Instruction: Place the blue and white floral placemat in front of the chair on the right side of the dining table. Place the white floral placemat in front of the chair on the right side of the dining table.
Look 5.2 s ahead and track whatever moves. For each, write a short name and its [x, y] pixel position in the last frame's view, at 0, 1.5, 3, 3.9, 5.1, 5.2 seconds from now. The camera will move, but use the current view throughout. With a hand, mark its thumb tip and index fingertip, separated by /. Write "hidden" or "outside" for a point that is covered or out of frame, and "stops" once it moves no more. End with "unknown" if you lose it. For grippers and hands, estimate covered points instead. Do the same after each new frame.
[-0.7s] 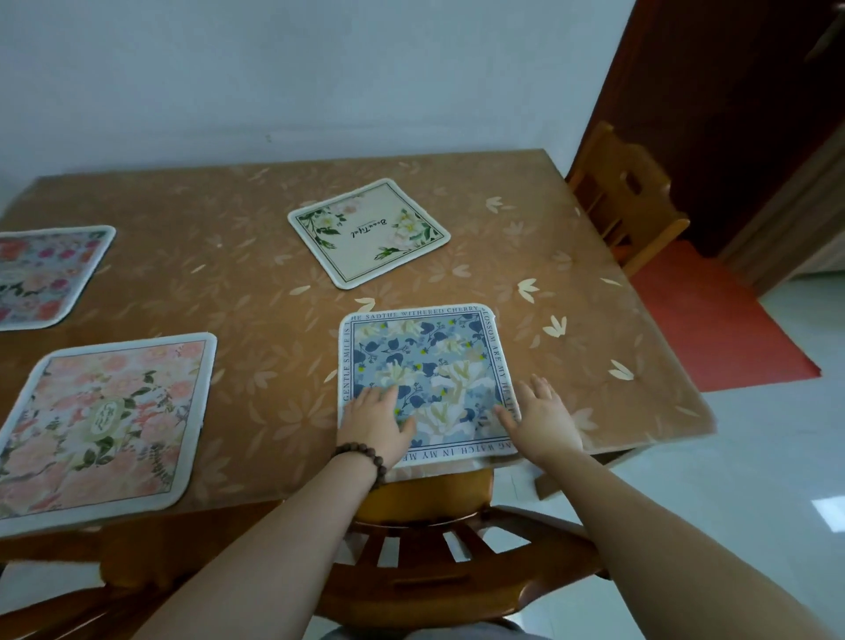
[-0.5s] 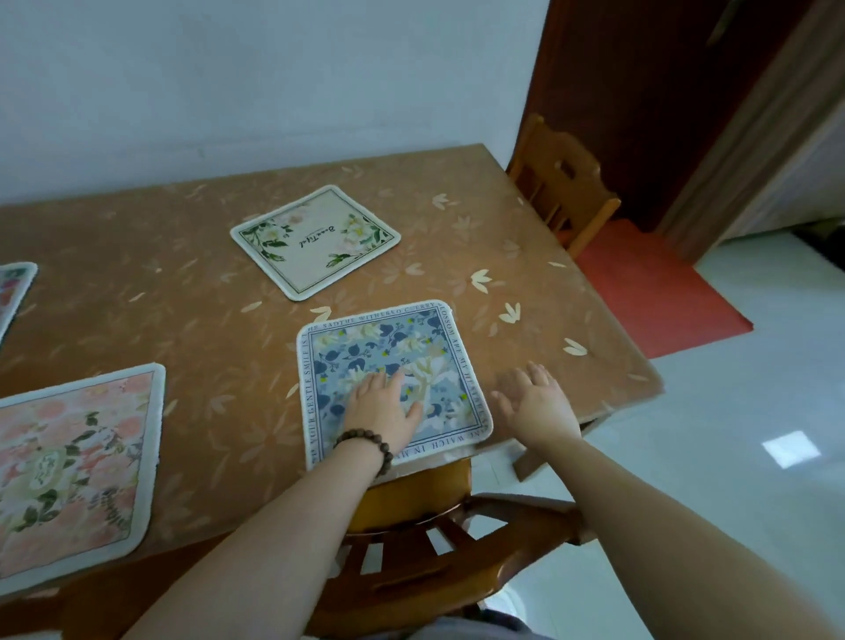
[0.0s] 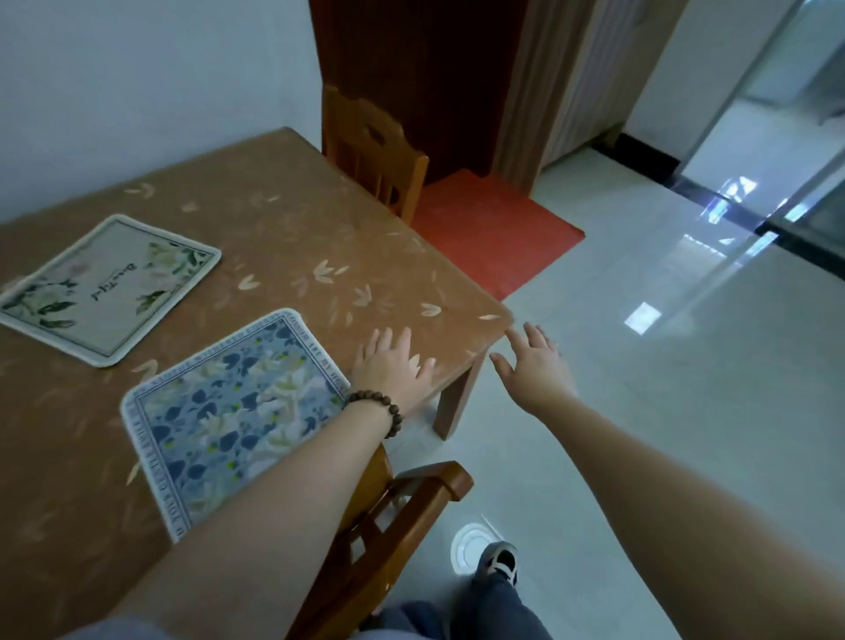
white floral placemat with "Beautiful" lettering: [110, 289] [110, 289] [110, 289] [115, 285] [229, 227] [240, 222]
left hand: [429, 354]/[405, 324] [401, 147]/[367, 153] [277, 175]/[263, 201] [197, 239]/[165, 263] [296, 217]/[292, 224] [307, 213]/[302, 220]
right hand: [494, 349]/[512, 325] [436, 124]/[424, 112] [250, 155]/[226, 160] [191, 240]/[154, 253] [279, 196]/[277, 197] [289, 191]/[287, 193]

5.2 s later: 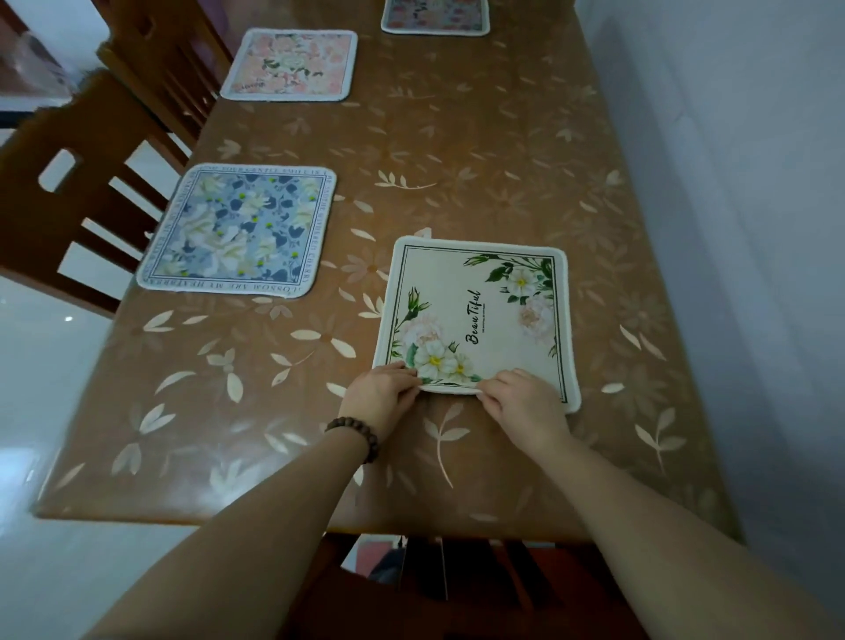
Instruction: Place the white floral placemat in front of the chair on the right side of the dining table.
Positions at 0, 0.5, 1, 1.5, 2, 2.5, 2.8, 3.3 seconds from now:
white floral placemat with "Beautiful" lettering: [477, 318] [484, 380] [479, 383] [470, 367] [466, 374] [466, 376] [446, 383] [444, 402]
left hand: [416, 386]/[419, 381] [395, 450]/[394, 424] [481, 491]/[405, 428] [435, 459]/[382, 388] [364, 401]/[364, 346] [410, 457]/[380, 393] [379, 460]/[362, 399] [369, 489]/[362, 427]
right hand: [482, 394]/[482, 391] [457, 477]/[462, 458] [504, 390]/[512, 326] [510, 372]/[521, 316] [496, 415]/[538, 384] [510, 461]/[551, 403] [487, 478]/[523, 418] [490, 498]/[524, 435]

